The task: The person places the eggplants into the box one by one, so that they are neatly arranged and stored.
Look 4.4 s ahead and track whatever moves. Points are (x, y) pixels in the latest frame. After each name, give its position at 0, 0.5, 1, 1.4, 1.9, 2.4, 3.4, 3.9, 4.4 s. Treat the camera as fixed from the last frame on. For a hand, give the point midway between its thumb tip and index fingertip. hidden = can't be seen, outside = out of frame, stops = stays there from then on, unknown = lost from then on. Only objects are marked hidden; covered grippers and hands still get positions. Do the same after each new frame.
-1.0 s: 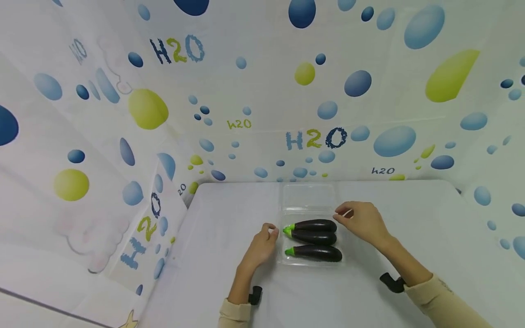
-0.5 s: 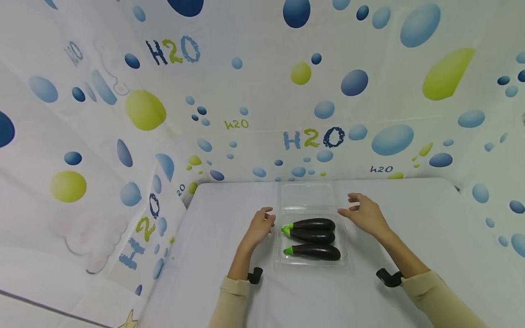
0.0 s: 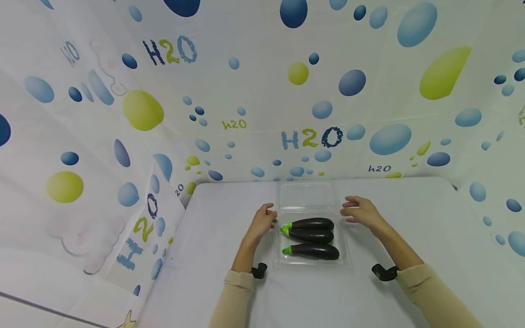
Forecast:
clear plastic clamshell box lid: (306, 195) (306, 195) (307, 191) (307, 183) (309, 214) (310, 222) (310, 236) (311, 243) (311, 244)
left hand: (268, 208) (270, 208) (270, 208) (270, 208) (270, 210) (269, 211) (262, 231) (267, 261) (267, 265)
right hand: (336, 204) (334, 208) (334, 206) (335, 207) (335, 212) (339, 213) (344, 230) (347, 251) (345, 259)

